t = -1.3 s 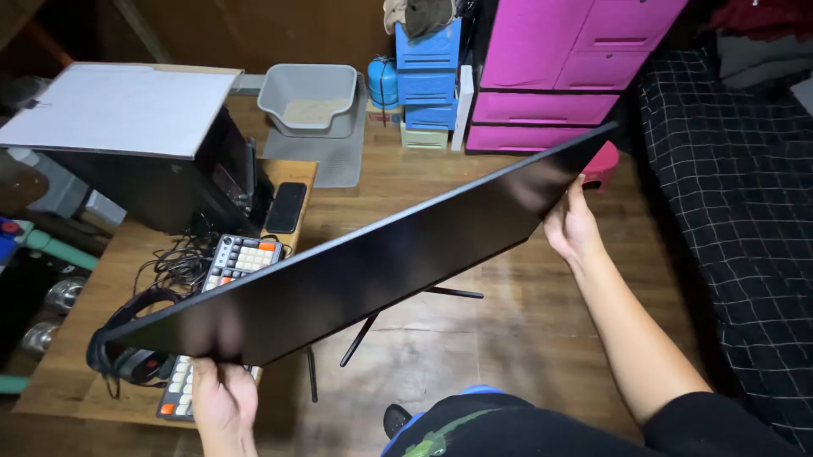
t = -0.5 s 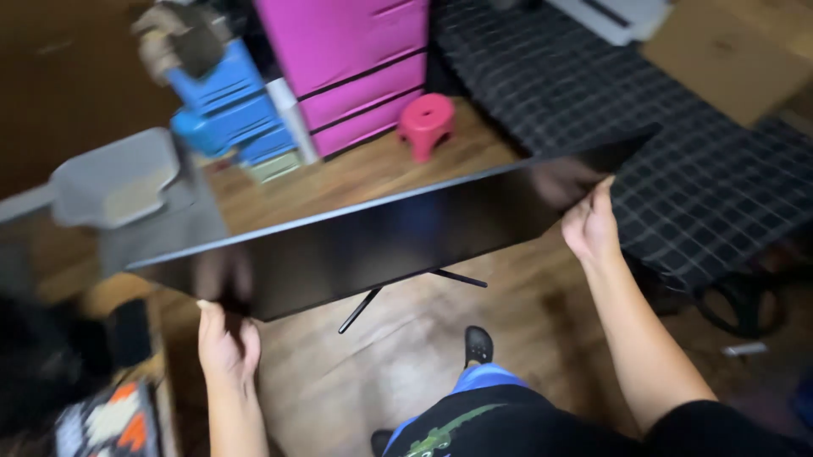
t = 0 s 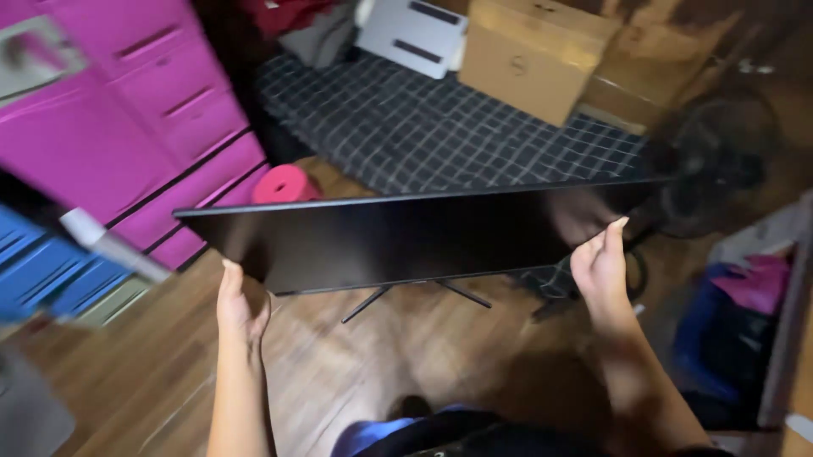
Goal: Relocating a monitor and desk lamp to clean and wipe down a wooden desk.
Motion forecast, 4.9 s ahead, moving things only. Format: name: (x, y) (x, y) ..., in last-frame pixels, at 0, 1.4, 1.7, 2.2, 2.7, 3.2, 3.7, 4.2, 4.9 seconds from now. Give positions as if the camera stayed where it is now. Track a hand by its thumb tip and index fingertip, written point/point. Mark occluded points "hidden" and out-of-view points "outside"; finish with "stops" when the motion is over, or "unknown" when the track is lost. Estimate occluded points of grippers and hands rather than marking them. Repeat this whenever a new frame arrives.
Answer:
black computer monitor: (419, 239) (513, 47) (517, 50) (508, 43) (520, 41) (515, 40) (504, 35) (504, 35) hidden
left hand: (230, 257)/(245, 234) (440, 17)/(447, 25) (450, 26)/(458, 32) (442, 19)/(451, 20) (463, 11)/(458, 18) (467, 11)/(455, 24) (455, 30)/(439, 42) (470, 58)/(465, 69) (547, 213)/(558, 222)
right hand: (623, 219)/(596, 204) (598, 105)/(590, 100) (590, 91)/(584, 88) (579, 77)/(575, 75) (586, 77)/(585, 80) (582, 69)/(586, 76) (571, 75)/(582, 89) (563, 119)/(575, 132) (516, 339)/(525, 376)

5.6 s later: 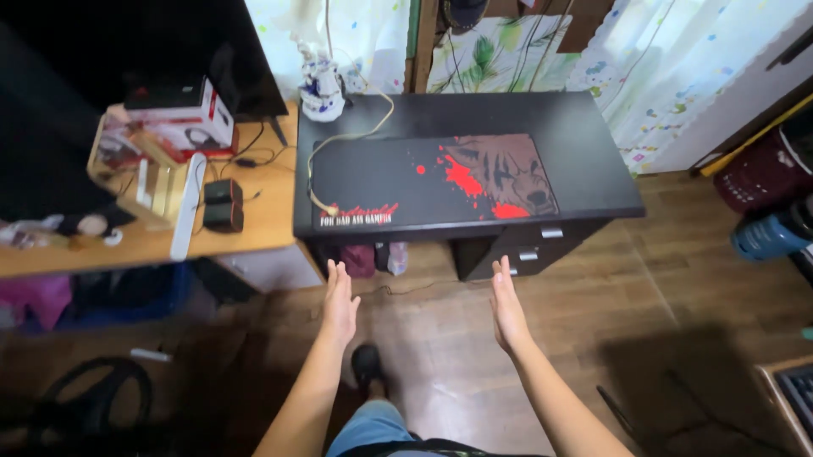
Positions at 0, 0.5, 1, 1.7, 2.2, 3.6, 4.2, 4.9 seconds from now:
desk lamp with frosted glass shade and ceramic base: (319, 70) (319, 70) (319, 70) (307, 60) (338, 77) (709, 212) outside outside
left hand: (340, 271)/(329, 263) (327, 206)/(305, 193) (302, 216)/(295, 210) (295, 200)/(287, 194) (308, 109)/(298, 96) (691, 211)/(695, 196) outside outside
right hand: (500, 275)/(505, 258) (432, 173)/(446, 159) (324, 79)/(338, 54) (306, 47)/(321, 26) (333, 59)/(350, 37) (738, 206)/(782, 199) outside outside

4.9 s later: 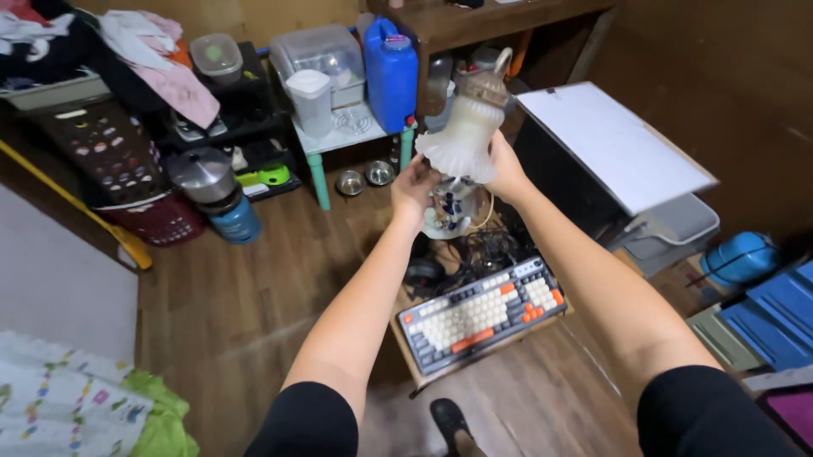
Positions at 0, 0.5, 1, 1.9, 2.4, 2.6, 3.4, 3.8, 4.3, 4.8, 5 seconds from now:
desk lamp with frosted glass shade and ceramic base: (460, 155) (440, 151) (429, 168) (440, 167) (448, 161) (444, 158) (417, 154) (417, 154) (417, 154) (417, 154) hidden
left hand: (438, 175)/(424, 153) (421, 169)/(410, 155) (413, 187)/(404, 177) (434, 219)/(422, 208) (438, 225)/(431, 213) (421, 232)/(411, 221) (407, 285)/(399, 266) (474, 282)/(471, 263) (599, 244)/(588, 230) (637, 178)/(619, 169) (628, 164)/(612, 157)
right hand: (455, 159)/(471, 120) (440, 149)/(443, 117) (431, 163)/(430, 135) (446, 174)/(444, 157) (449, 180)/(452, 159) (451, 179)/(460, 150) (441, 258)/(449, 228) (533, 279)/(536, 263) (686, 258)/(688, 244) (705, 171)/(702, 163) (683, 159)/(679, 152)

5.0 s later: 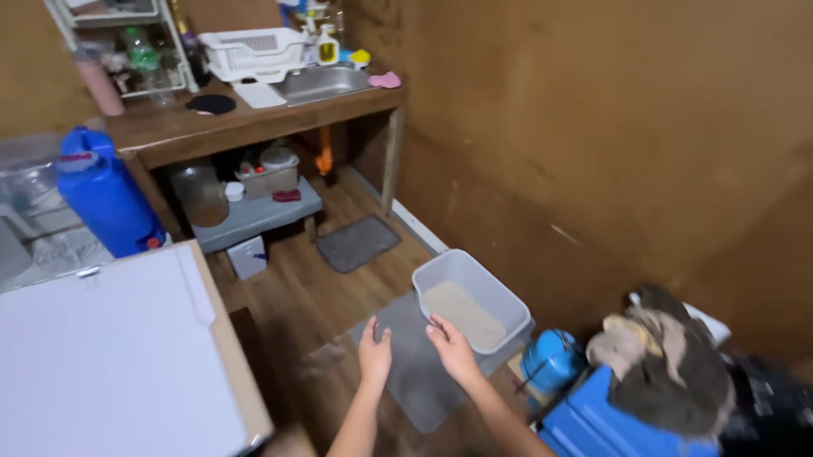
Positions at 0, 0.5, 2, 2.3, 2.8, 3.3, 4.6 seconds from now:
round pink and black cleaning cloth: (211, 104) (211, 104) (163, 171) (144, 197) (225, 149) (320, 175) (312, 180)
blue plastic faucet handle: hidden hidden (277, 26) (277, 26) (284, 48) (279, 68) (270, 65)
left hand: (387, 328)/(374, 317) (365, 273)/(355, 266) (193, 190)/(167, 176) (162, 217)/(140, 209) (212, 166)/(217, 169) (312, 176)/(320, 181) (302, 190)/(314, 184)
right hand: (430, 326)/(431, 313) (440, 270)/(437, 259) (335, 155)/(334, 150) (325, 117)/(328, 106) (302, 85)/(302, 74) (299, 92)/(293, 92) (287, 195)/(292, 187)

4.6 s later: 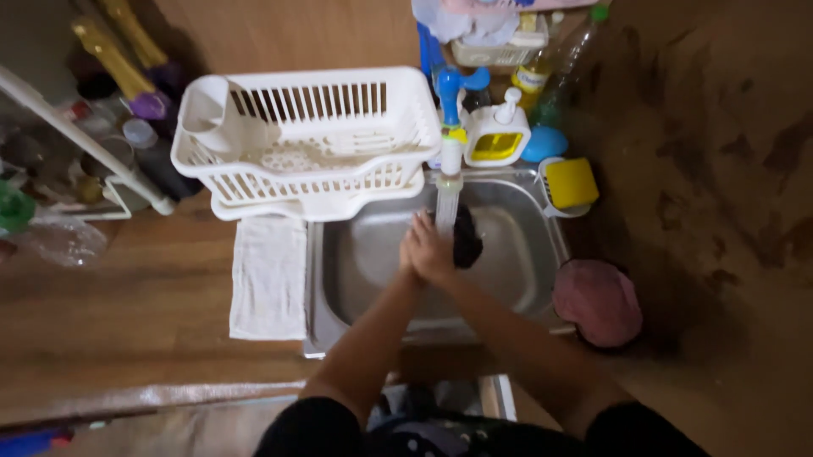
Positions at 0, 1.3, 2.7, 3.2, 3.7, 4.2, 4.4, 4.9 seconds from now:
round pink and black cleaning cloth: (460, 237) (441, 262) (426, 276) (421, 291) (419, 282) (414, 279) (414, 274) (414, 262)
blue plastic faucet handle: (460, 80) (460, 80) (460, 80) (427, 165) (438, 119) stops
left hand: (432, 224)/(453, 214) (420, 211)/(434, 212) (408, 242)/(428, 248) (407, 268)/(405, 261) (428, 255)/(420, 264) (394, 248)/(397, 242) (383, 250)/(387, 244) (380, 245)/(388, 243)
right hand: (409, 233)/(416, 215) (431, 206)/(425, 206) (448, 218)/(443, 215) (443, 186)/(452, 158) (447, 241)/(445, 230) (416, 261)/(419, 268) (397, 278)/(406, 279) (378, 304)/(387, 296)

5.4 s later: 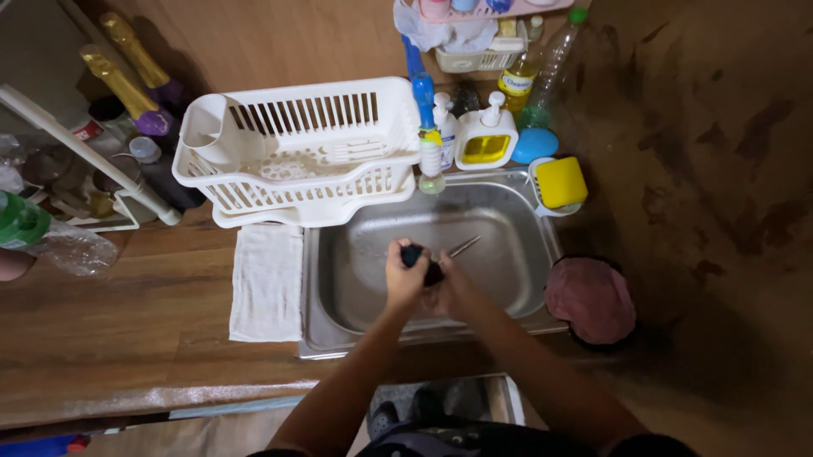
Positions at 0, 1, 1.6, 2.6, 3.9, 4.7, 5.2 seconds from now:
round pink and black cleaning cloth: (420, 264) hidden (500, 243) (128, 421) outside outside outside
left hand: (426, 252)/(415, 246) (430, 245)/(439, 252) (469, 245)/(466, 239) (122, 436)/(122, 441) outside outside outside
right hand: (448, 252)/(426, 260) (402, 307)/(404, 302) (493, 214)/(496, 219) (139, 383)/(132, 386) outside outside outside

